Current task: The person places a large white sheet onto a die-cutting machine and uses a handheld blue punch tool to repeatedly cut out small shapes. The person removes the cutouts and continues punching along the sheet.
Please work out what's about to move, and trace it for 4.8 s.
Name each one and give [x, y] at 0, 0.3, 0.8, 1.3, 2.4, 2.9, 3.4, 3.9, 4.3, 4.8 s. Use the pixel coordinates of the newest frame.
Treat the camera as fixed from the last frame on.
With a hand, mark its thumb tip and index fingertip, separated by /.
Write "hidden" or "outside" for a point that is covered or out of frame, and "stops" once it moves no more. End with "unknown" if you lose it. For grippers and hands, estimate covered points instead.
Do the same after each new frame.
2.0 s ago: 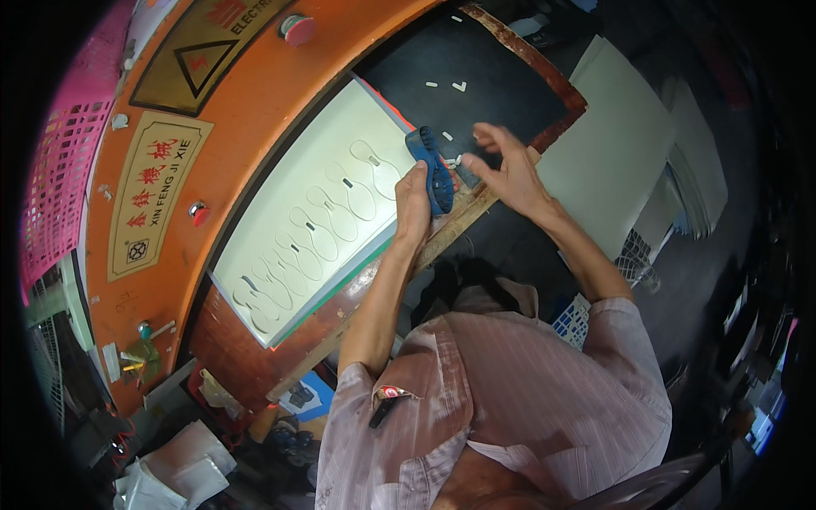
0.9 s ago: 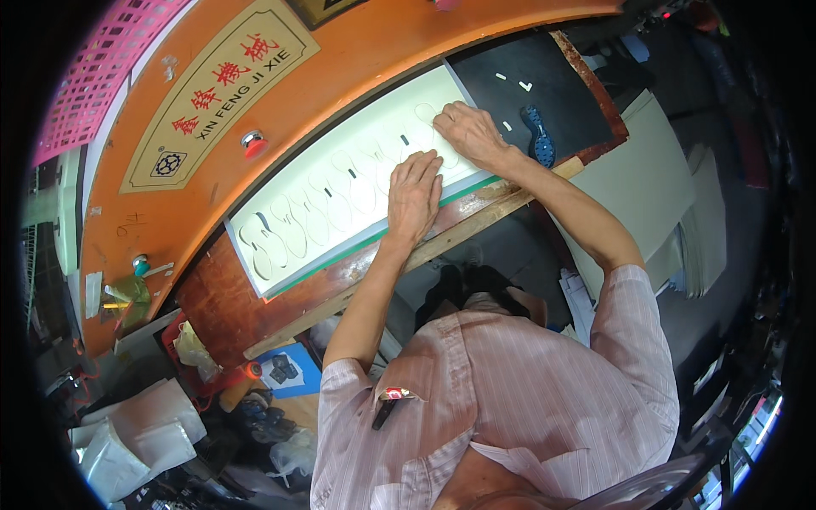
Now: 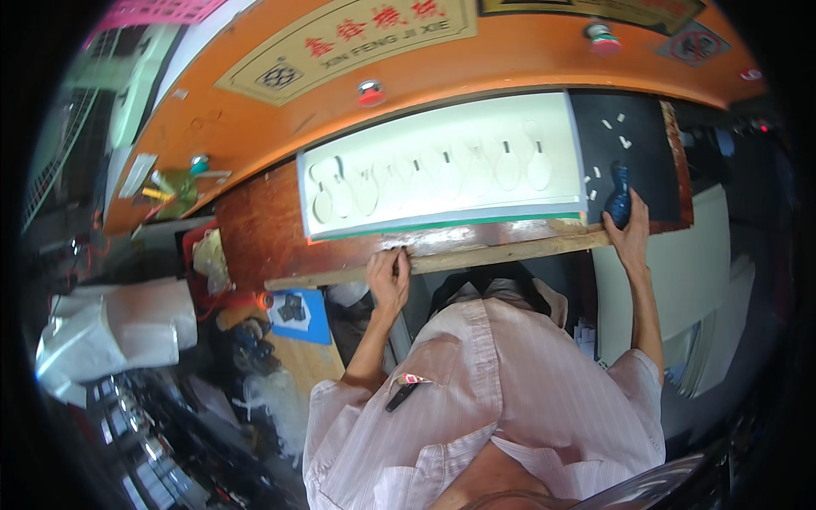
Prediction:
blue spoon-shaped cutting die: [620, 195] [632, 187] [409, 154] [323, 171] [324, 160] [324, 160] [324, 160] [324, 160] [324, 160] [311, 173]
large white sheet stack: [440, 159] [438, 166] [430, 173] [430, 173] [420, 176] [422, 171] [410, 157] [429, 154] [425, 180] [426, 166]
reddish-brown wooden sliding board: [433, 237] [443, 242] [417, 229] [417, 229] [409, 223] [410, 234] [410, 226] [410, 228] [398, 248] [400, 226]
black cutting mat: [627, 150] [626, 148] [614, 130] [614, 130] [597, 139] [641, 179] [624, 136] [612, 147] [556, 176] [639, 125]
left hand: [404, 252]/[404, 250] [406, 255]/[405, 256] [335, 223]/[324, 208] [341, 232]/[328, 214] [344, 274]/[341, 269] [344, 249]/[347, 250] [338, 238]/[339, 239] [341, 239]/[342, 239] [327, 250]/[316, 237] [328, 203]/[321, 179]
right hand: [609, 214]/[632, 189] [620, 196]/[638, 182] [413, 183]/[417, 142] [326, 195]/[328, 161] [450, 123]/[456, 116] [571, 45]/[576, 44] [530, 114]/[534, 121] [421, 246]/[424, 241] [415, 253]/[417, 250] [333, 202]/[333, 168]

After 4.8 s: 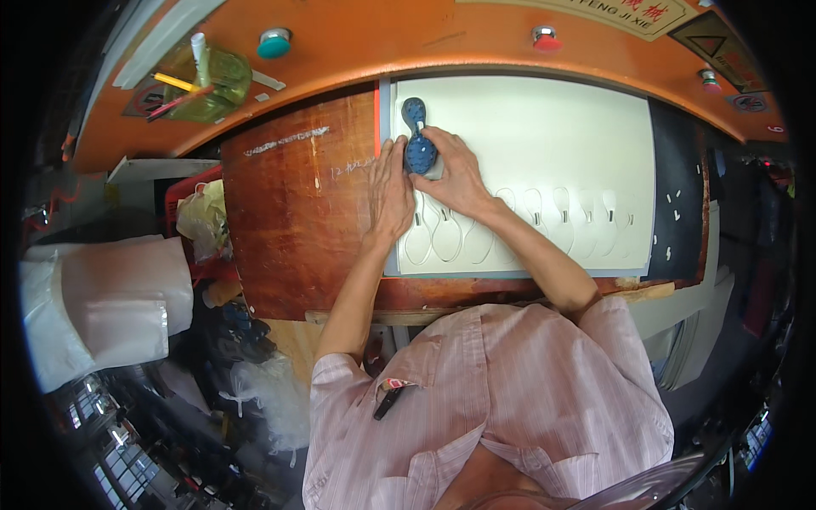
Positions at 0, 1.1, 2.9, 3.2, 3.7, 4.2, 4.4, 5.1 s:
blue spoon-shaped cutting die: [418, 138] [475, 136] [475, 136] [464, 104] [508, 94] [612, 149] [631, 171] [690, 189]
small white cutout scrap: [421, 125] [453, 112] hidden [449, 104] [509, 120] [573, 144] [610, 165] [671, 186]
left hand: [400, 173]/[399, 140] [398, 256]/[400, 241] [417, 231]/[414, 215] [430, 128]/[424, 95] [434, 140]/[426, 109] [547, 142]/[574, 159] [582, 152]/[596, 176] [658, 171]/[647, 193]
right hand: [416, 177]/[426, 133] [510, 160]/[520, 132] [548, 219]/[556, 207] [437, 148]/[455, 107] [497, 128]/[498, 112] [562, 193]/[590, 148] [607, 188]/[618, 159] [663, 192]/[669, 184]

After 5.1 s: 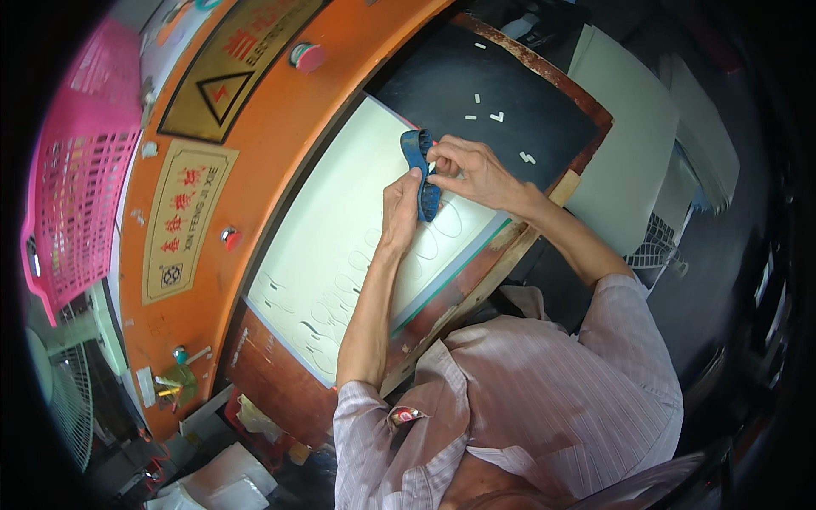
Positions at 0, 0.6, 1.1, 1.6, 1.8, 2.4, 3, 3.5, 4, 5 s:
blue spoon-shaped cutting die: [422, 175] [414, 156] [325, 245] [272, 289] [274, 290] [272, 278] [272, 278] [272, 278] [272, 278] [293, 259]
large white sheet stack: [363, 236] [363, 236] [363, 236] [363, 236] [363, 236] [363, 249] [343, 226] [327, 231] [341, 264] [358, 258]
reddish-brown wooden sliding board: [408, 261] [408, 261] [408, 261] [408, 261] [408, 261] [400, 288] [371, 262] [350, 288] [369, 324] [368, 314]
black cutting mat: [491, 105] [491, 105] [491, 105] [491, 105] [491, 105] [497, 112] [552, 97] [513, 117] [483, 157] [442, 142]
small white cutout scrap: [433, 164] [489, 138] hidden hidden hidden hidden hidden hidden hidden hidden
left hand: [413, 167]/[436, 183] [400, 154]/[425, 164] [342, 231]/[364, 219] [306, 307]/[296, 300] [308, 306]/[298, 299] [362, 359]/[358, 354] [327, 319]/[326, 313] [317, 310]/[317, 304] [337, 340]/[329, 334] [319, 290]/[294, 276]
right hand: [432, 179]/[433, 163] [488, 144]/[492, 134] [370, 264]/[356, 221] [316, 282]/[298, 255] [312, 284]/[298, 257] [356, 223]/[355, 208] [421, 100]/[425, 96] [381, 267]/[381, 261] [387, 282]/[387, 273] [322, 266]/[320, 230]

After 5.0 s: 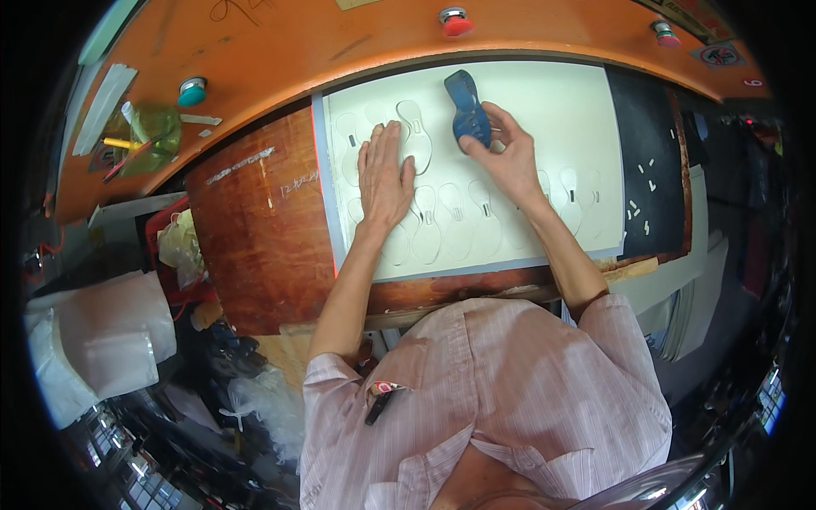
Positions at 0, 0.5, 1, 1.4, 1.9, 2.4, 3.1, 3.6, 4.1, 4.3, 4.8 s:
blue spoon-shaped cutting die: [468, 112] [451, 123] [458, 99] [458, 99] [458, 99] [458, 99] [468, 166] [522, 152] [512, 155] [521, 149] [521, 149]
large white sheet stack: [474, 166] [474, 166] [484, 145] [496, 116] [503, 110] [488, 145] [488, 185] [488, 185] [488, 185] [491, 184] [509, 162]
reddish-brown wooden sliding board: [440, 223] [440, 223] [448, 212] [468, 178] [486, 176] [467, 227] [470, 239] [470, 239] [470, 239] [468, 243] [474, 220]
black cutting mat: [648, 163] [648, 163] [671, 196] [694, 178] [682, 170] [658, 192] [656, 196] [656, 196] [656, 196] [660, 211] [682, 235]
small white cutout scrap: hidden [454, 111] hidden hidden hidden hidden [472, 155] [488, 148] [503, 140] [507, 123] [507, 123]
left hand: [408, 160]/[393, 125] [399, 244]/[402, 232] [403, 232]/[405, 224] [397, 184]/[397, 176] [392, 173]/[390, 170] [403, 229]/[400, 219] [429, 170]/[423, 134] [433, 174]/[422, 136] [435, 206]/[435, 183] [441, 277]/[446, 270] [445, 226]/[446, 220]
right hand: [461, 143]/[476, 112] [442, 158]/[457, 116] [657, 117]/[653, 113] [670, 124]/[667, 122] [545, 186]/[546, 177] [539, 217]/[541, 210] [446, 196]/[462, 153] [500, 171]/[508, 141] [478, 179]/[497, 139] [512, 172]/[527, 144] [703, 154]/[696, 147]

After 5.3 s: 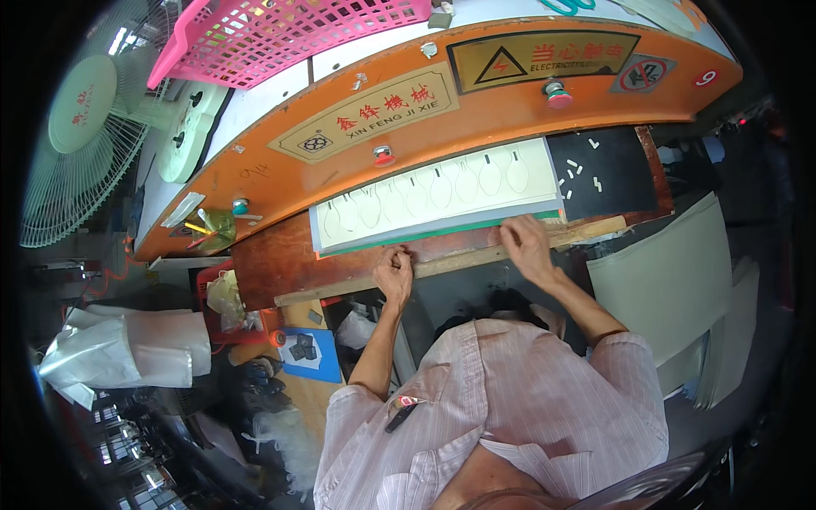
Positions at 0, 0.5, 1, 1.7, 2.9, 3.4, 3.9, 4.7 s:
blue spoon-shaped cutting die: [392, 183] [392, 183] [392, 183] [418, 165] [528, 175] [534, 172] [470, 173] [429, 167]
large white sheet stack: [436, 194] [435, 198] [433, 216] [433, 216] [433, 216] [433, 216] [436, 222] [442, 232]
reddish-brown wooden sliding board: [446, 245] [446, 254] [450, 270] [450, 270] [450, 270] [450, 270] [450, 288] [451, 298]
black cutting mat: [602, 175] [594, 180] [579, 165] [579, 165] [579, 165] [579, 165] [584, 172] [604, 191]
small white cutout scrap: [398, 175] [398, 175] [398, 175] hidden [536, 182] [573, 190] hidden hidden
left hand: [401, 252]/[402, 250] [407, 266]/[408, 264] [402, 211]/[381, 186] [403, 220]/[381, 198] [523, 180]/[532, 191] [514, 176]/[532, 179] [425, 294]/[427, 291] [418, 311]/[419, 307]
right hand: [506, 229]/[508, 227] [490, 259]/[491, 256] [424, 215]/[431, 179] [433, 181]/[440, 178] [533, 194]/[540, 184] [533, 208]/[548, 175] [471, 211]/[481, 173] [433, 195]/[442, 163]

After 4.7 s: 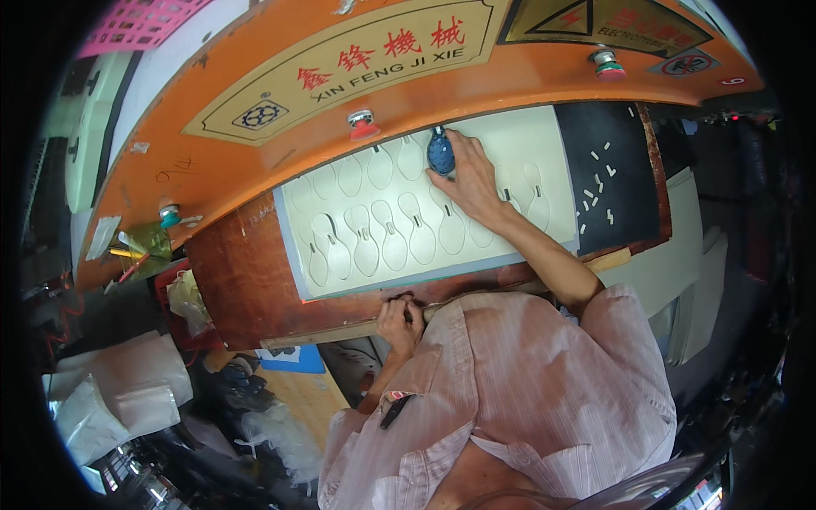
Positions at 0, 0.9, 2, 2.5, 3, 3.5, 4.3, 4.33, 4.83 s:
blue spoon-shaped cutting die: [440, 149] hidden [441, 155] [462, 182] [480, 179] [486, 158] hidden hidden hidden
large white sheet stack: [427, 198] [421, 176] [421, 176] [421, 176] [421, 176] [431, 194] [441, 165] [441, 165] [439, 176]
reddish-brown wooden sliding board: [427, 255] [427, 222] [427, 222] [427, 222] [427, 222] [433, 244] [459, 221] [459, 221] [449, 241]
black cutting mat: [609, 176] [600, 151] [600, 151] [600, 151] [600, 151] [613, 186] [642, 186] [642, 186] [627, 195]
left hand: [409, 301]/[410, 296] [382, 229]/[381, 226] [406, 217]/[388, 190] [439, 204]/[420, 170] [434, 206]/[415, 175] [415, 293]/[418, 286] [406, 233]/[406, 229] [406, 233]/[405, 229] [411, 252]/[410, 250]
right hand: [433, 172]/[449, 132] [562, 148]/[562, 147] [462, 200]/[479, 163] [467, 202]/[473, 172] [472, 206]/[487, 165] [574, 168]/[575, 161] [550, 218]/[552, 211] [541, 223]/[544, 215] [523, 246]/[524, 242]

